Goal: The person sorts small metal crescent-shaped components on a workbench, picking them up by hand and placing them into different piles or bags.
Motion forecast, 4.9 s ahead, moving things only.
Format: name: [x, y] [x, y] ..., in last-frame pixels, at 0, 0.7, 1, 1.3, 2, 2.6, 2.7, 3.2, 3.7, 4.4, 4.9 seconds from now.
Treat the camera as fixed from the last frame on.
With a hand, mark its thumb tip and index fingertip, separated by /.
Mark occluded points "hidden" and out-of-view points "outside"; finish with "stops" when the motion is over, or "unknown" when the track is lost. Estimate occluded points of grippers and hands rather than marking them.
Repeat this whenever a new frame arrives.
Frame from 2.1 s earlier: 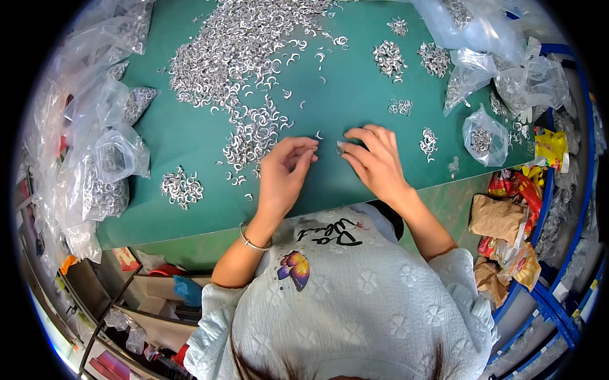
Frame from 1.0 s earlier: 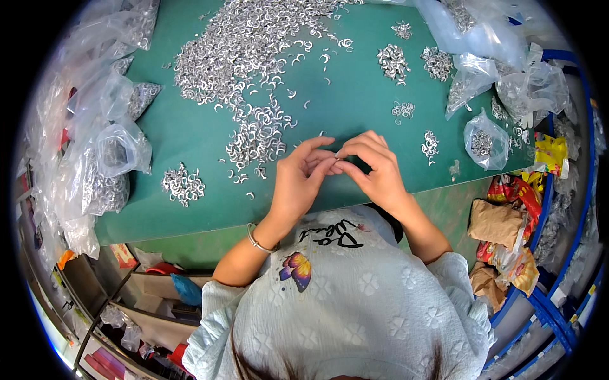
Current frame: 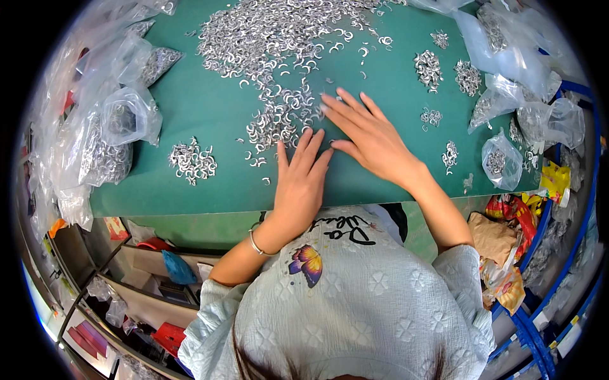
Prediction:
small cluster of silver metal crescents: hidden [367, 112] [374, 115] [374, 115] [374, 115] [374, 115] [374, 115] [374, 115] [358, 164] [353, 161] [353, 161]
left hand: [318, 170]/[329, 147] [316, 181]/[325, 157] [311, 180]/[320, 161] [313, 181]/[321, 168] [311, 183]/[315, 168] [312, 183]/[315, 166] [310, 186]/[313, 168] [333, 184]/[343, 168] [329, 176]/[343, 160] [336, 173]/[353, 157] [332, 165]/[347, 147]
right hand: [334, 140]/[326, 112] [358, 171]/[350, 133] [358, 181]/[355, 147] [353, 196]/[346, 165] [376, 170]/[381, 153] [371, 188]/[377, 156] [364, 193]/[368, 159] [379, 159]/[391, 122] [363, 187]/[361, 147] [359, 165]/[359, 129] [367, 138]/[368, 113]

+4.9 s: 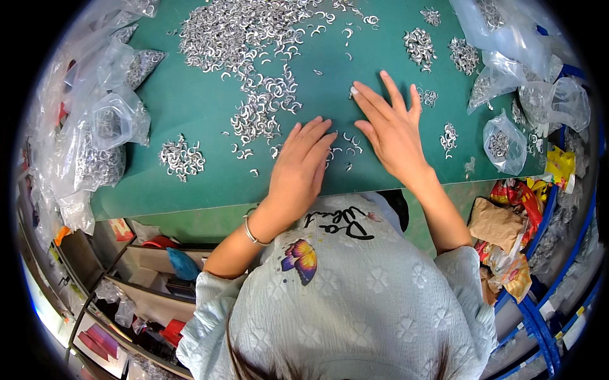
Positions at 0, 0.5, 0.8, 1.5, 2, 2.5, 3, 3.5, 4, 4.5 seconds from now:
small cluster of silver metal crescents: [344, 148] [344, 148] [344, 148] [344, 148] [344, 148] [344, 148] [344, 148] [344, 148] [326, 147] [331, 144]
small silver metal fragment: [351, 96] [349, 98] [430, 23] hidden hidden hidden hidden hidden hidden hidden
left hand: [322, 152]/[335, 133] [322, 151]/[330, 134] [320, 151]/[328, 134] [322, 174]/[333, 158] [337, 207]/[345, 198] [336, 209]/[340, 201] [339, 188]/[337, 172] [325, 174]/[324, 172] [301, 181]/[300, 177] [299, 190]/[300, 186]
right hand: [358, 122]/[358, 96] [352, 102]/[356, 98] [430, 27]/[432, 23] [383, 157]/[385, 143] [380, 149]/[382, 143] [372, 156]/[376, 148] [362, 160]/[364, 148] [362, 143]/[361, 130] [334, 164]/[330, 152] [327, 162]/[326, 155]

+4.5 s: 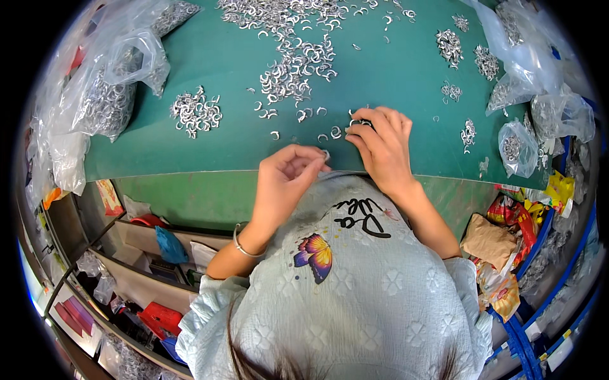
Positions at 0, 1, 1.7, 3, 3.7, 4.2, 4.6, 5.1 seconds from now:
handful of silver metal crescents: [324, 155] [314, 183] [312, 179] [320, 176] [324, 178] [317, 180] [314, 180] [299, 177]
left hand: [320, 162]/[320, 158] [308, 166]/[326, 160] [312, 161]/[335, 168] [309, 146]/[341, 155] [326, 165]/[335, 159] [315, 169]/[326, 155] [313, 163]/[329, 160] [292, 165]/[312, 164]
right hand: [351, 139]/[352, 131] [331, 211]/[310, 183] [329, 164]/[322, 118] [332, 167]/[325, 152] [297, 154]/[286, 129] [310, 166]/[300, 135] [283, 158]/[266, 113] [306, 198]/[285, 163]

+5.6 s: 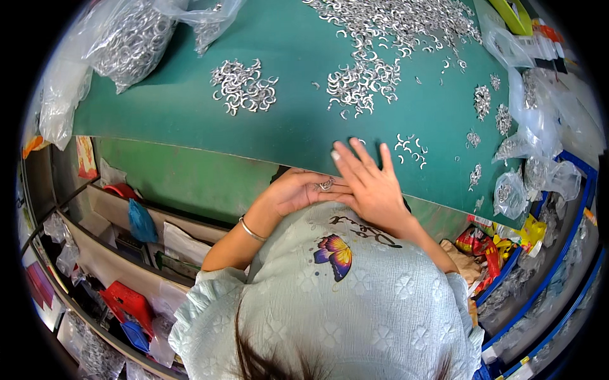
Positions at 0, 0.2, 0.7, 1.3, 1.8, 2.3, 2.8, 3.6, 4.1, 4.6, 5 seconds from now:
handful of silver metal crescents: [325, 184] [325, 186] [330, 187] [350, 192] [347, 192] [343, 188] [332, 179] hidden hidden hidden hidden
left hand: [328, 174]/[342, 172] [329, 174]/[344, 173] [335, 179]/[347, 177] [360, 181]/[371, 182] [348, 186]/[360, 183] [350, 178]/[362, 176] [339, 168]/[351, 165] [365, 161]/[382, 159] [371, 139]/[401, 134] [380, 125]/[402, 129] [398, 133]/[411, 128]
right hand: [336, 197]/[337, 155] [361, 193]/[376, 150] [411, 168]/[420, 151] [414, 163]/[418, 161] [376, 170]/[387, 144] [365, 171]/[381, 137] [373, 160]/[394, 131] [366, 190]/[368, 175] [367, 184]/[373, 170] [371, 214]/[371, 200] [394, 157]/[399, 150]

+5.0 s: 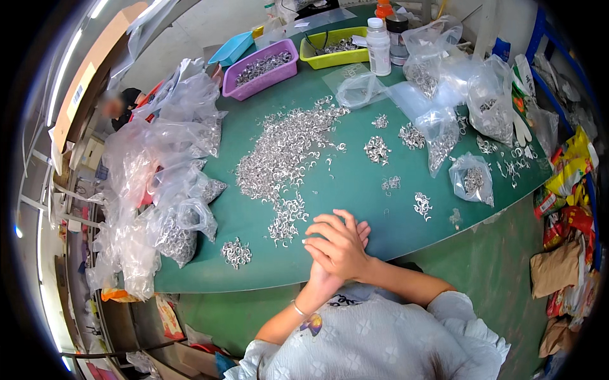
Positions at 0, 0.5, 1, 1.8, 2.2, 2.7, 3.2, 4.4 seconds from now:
left hand: [320, 233]/[345, 220] [325, 237]/[343, 229] [313, 235]/[339, 224] [313, 231]/[338, 219] [309, 231]/[338, 219] [314, 230]/[339, 215] [294, 216]/[317, 196] [282, 224]/[310, 204]
right hand: [308, 250]/[310, 244] [292, 271]/[297, 262] [304, 254]/[306, 247] [302, 252]/[305, 246] [299, 253]/[301, 249] [302, 248]/[303, 242] [338, 225]/[333, 214] [318, 247]/[307, 236]

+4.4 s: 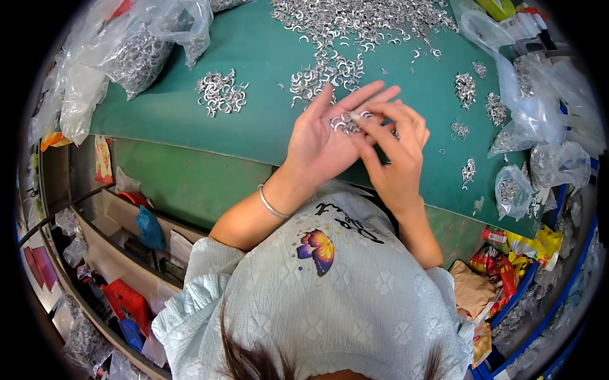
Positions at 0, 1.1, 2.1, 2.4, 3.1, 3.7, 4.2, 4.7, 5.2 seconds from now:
handful of silver metal crescents: [346, 123] [313, 135] hidden hidden hidden hidden hidden hidden hidden
small cluster of silver metal crescents: [404, 153] [404, 153] [404, 153] [404, 153] [404, 153] [413, 156] [421, 156] [459, 165] [459, 166]
left hand: [328, 84]/[380, 84] [315, 103]/[331, 99] [346, 205]/[354, 203] [382, 164]/[394, 160] [346, 119]/[351, 114] [271, 99]/[274, 86] [417, 146]/[432, 144] [434, 135]/[440, 131] [444, 136]/[456, 121]
right hand: [358, 142]/[358, 121] [381, 128]/[378, 118] [397, 156]/[390, 137] [416, 155]/[413, 142] [410, 154]/[414, 135] [383, 168]/[394, 145] [378, 190]/[399, 159] [415, 188]/[445, 163] [414, 176]/[442, 155]

